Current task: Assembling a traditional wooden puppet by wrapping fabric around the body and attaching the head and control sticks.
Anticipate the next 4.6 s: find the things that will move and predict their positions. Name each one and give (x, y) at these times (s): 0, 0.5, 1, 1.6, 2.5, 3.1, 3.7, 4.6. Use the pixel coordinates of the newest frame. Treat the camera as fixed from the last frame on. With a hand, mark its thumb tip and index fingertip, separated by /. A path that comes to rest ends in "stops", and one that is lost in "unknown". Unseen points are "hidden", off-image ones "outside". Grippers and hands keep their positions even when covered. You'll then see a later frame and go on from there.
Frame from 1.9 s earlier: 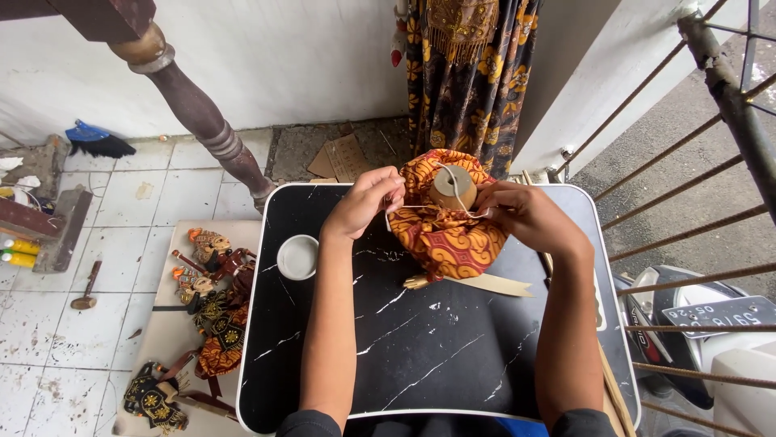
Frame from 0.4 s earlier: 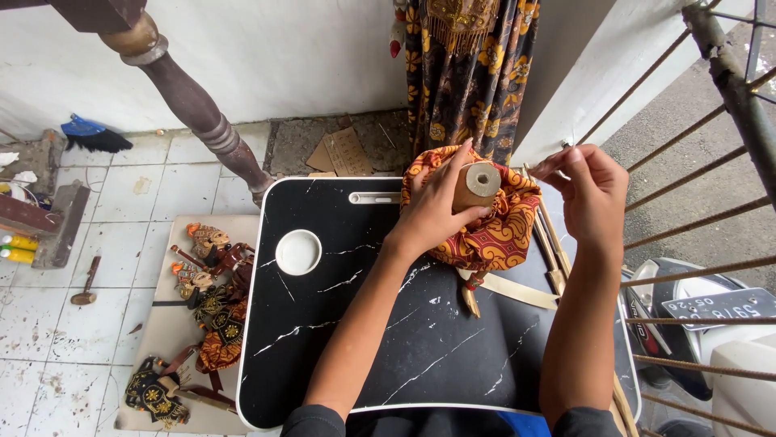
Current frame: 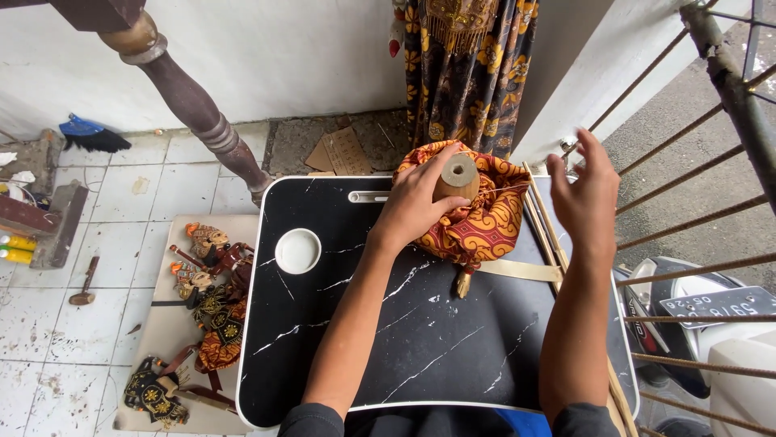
thin cream string: (495, 192) hidden hidden (442, 202) (456, 207) (442, 201) (445, 199) (456, 207)
left hand: (466, 204)/(458, 144) (468, 216)/(458, 144) (429, 218)/(435, 150) (437, 194)/(440, 164) (430, 155)/(423, 179) (391, 150)/(388, 172) (394, 165)/(380, 185) (439, 201)/(429, 213)
right hand: (553, 158)/(580, 134) (486, 213)/(486, 190) (487, 209)/(488, 190) (495, 206)/(487, 200) (510, 177)/(514, 196) (518, 178)/(526, 192) (543, 172)/(538, 188) (492, 210)/(491, 214)

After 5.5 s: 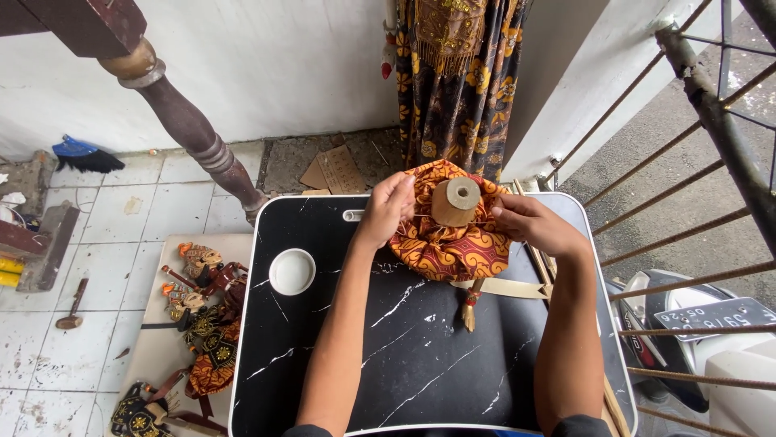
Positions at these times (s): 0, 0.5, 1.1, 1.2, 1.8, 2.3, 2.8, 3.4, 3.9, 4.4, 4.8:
thin cream string: (436, 220) (435, 221) (440, 223) (442, 222) (449, 209) (443, 207) (450, 190) (468, 201) (474, 188) (465, 207) (456, 207)
left hand: (411, 174)/(407, 199) (418, 197)/(404, 212) (424, 221)/(425, 231) (429, 214)/(427, 229) (440, 220)/(435, 239) (437, 202)/(433, 226) (373, 157)/(366, 132) (463, 216)/(456, 213) (474, 226)/(474, 166) (460, 216)/(459, 213) (431, 206)/(423, 227)
right hand: (493, 209)/(504, 226) (498, 199)/(504, 221) (485, 224)/(484, 227) (473, 220)/(473, 234) (456, 204)/(447, 206) (449, 221)/(442, 210) (461, 201)/(452, 214) (478, 197)/(482, 224) (486, 199)/(482, 221) (471, 214)/(471, 235) (476, 205)/(473, 228)

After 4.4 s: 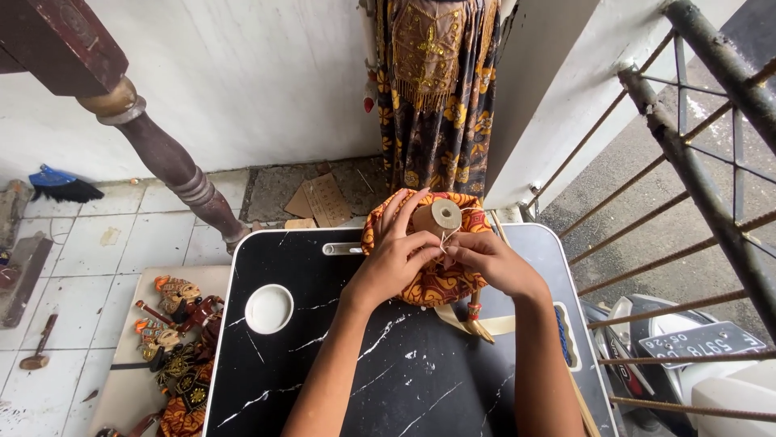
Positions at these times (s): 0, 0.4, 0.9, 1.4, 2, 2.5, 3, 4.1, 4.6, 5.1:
wooden puppet body with orange batik fabric: (433, 245) (432, 246) (437, 243) (436, 246) (427, 241) (420, 256) (414, 267) (419, 259) (426, 258) (425, 260)
thin cream string: (445, 242) (436, 242) (423, 245) (431, 240) (432, 239) (428, 254) (424, 259) (419, 247) (432, 246) (431, 241)
left hand: (441, 251)/(440, 247) (410, 242)/(404, 262) (361, 211)/(365, 227) (402, 219)/(400, 214) (420, 238)/(414, 250) (416, 234)/(416, 258) (416, 237)/(416, 257) (389, 209)/(394, 225) (414, 218)/(418, 230) (417, 223)/(422, 234)
right hand: (451, 248)/(452, 270) (456, 240)/(454, 262) (463, 239)/(467, 249) (460, 243)/(462, 245) (447, 234)/(449, 236) (444, 251)/(456, 265) (440, 255)/(462, 276) (442, 246)/(459, 271) (451, 236)/(465, 264) (452, 231)/(452, 250)

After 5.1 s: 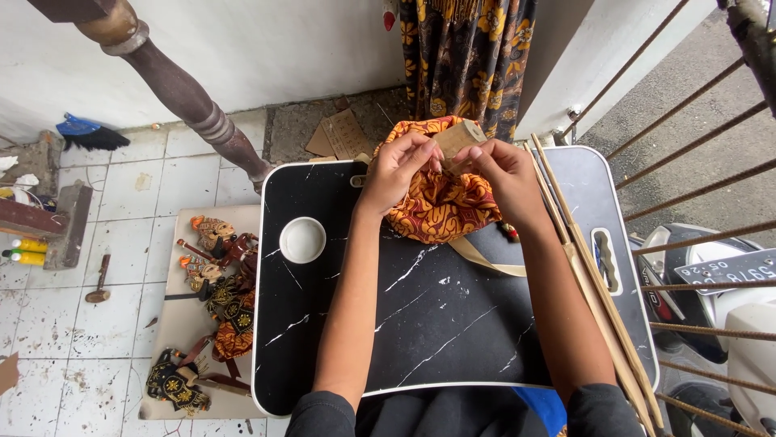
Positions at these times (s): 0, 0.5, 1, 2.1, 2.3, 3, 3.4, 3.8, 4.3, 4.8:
thin cream string: (449, 161) (457, 155) (457, 154) (449, 156) (458, 150) (466, 158) stops
left hand: (434, 143)/(439, 155) (442, 155)/(453, 147) (443, 157)/(454, 141) (447, 156)/(454, 120) (448, 159)/(452, 146) (464, 165)/(463, 156) (463, 157)/(464, 153) (457, 153)/(457, 151) (456, 150)/(449, 147) (459, 152)/(458, 152)
right hand: (471, 150)/(471, 170) (469, 157)/(460, 155) (462, 165)/(462, 153) (467, 162)/(466, 155) (467, 162)/(464, 154) (466, 159)/(472, 147) (461, 155)/(464, 149) stops

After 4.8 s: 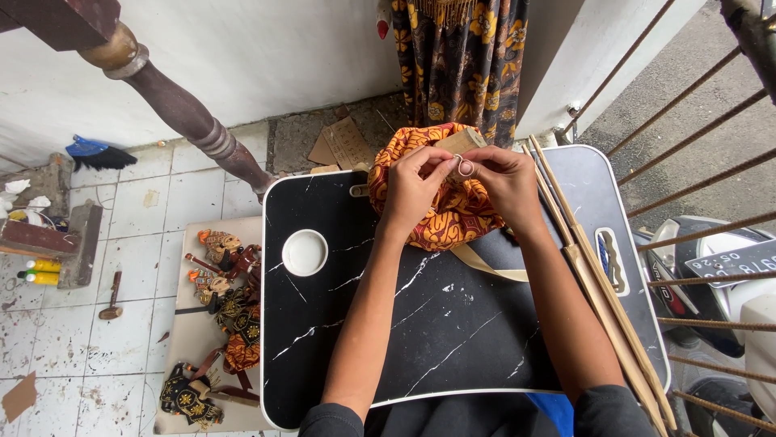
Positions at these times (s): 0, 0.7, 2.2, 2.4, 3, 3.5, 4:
right hand: (454, 167)/(458, 160) (470, 152)/(463, 153) (467, 164)/(464, 162) (468, 160)/(465, 155) (462, 161)/(472, 154) (461, 161)/(468, 150) (460, 166)/(465, 154)

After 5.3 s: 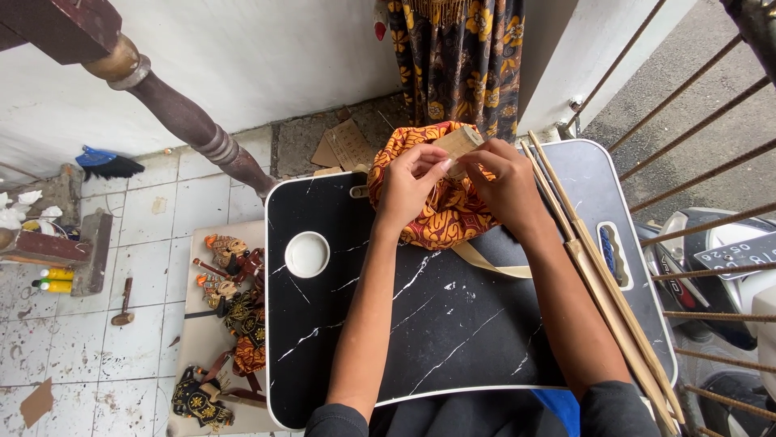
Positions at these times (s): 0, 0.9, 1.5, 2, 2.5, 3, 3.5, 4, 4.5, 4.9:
thin cream string: (453, 165) (450, 168) (442, 178) (441, 166) (443, 173) (437, 172) (433, 172) (422, 161) (430, 165) (430, 165)
left hand: (450, 162)/(449, 154) (449, 160)/(456, 158) (442, 160)/(448, 162) (413, 145)/(418, 145) (415, 147)/(419, 152) (408, 149)/(415, 155) (407, 152)/(414, 158) (406, 144)/(408, 143) (397, 159)/(375, 153) (433, 173)/(429, 152)
right hand: (468, 163)/(462, 162) (463, 160)/(462, 161) (457, 160)/(456, 163) (464, 163)/(461, 164) (484, 197)/(481, 197) (479, 196)/(488, 201) (479, 193)/(484, 194) (460, 168)/(479, 123) (463, 170)/(477, 135) (453, 178)/(471, 134)

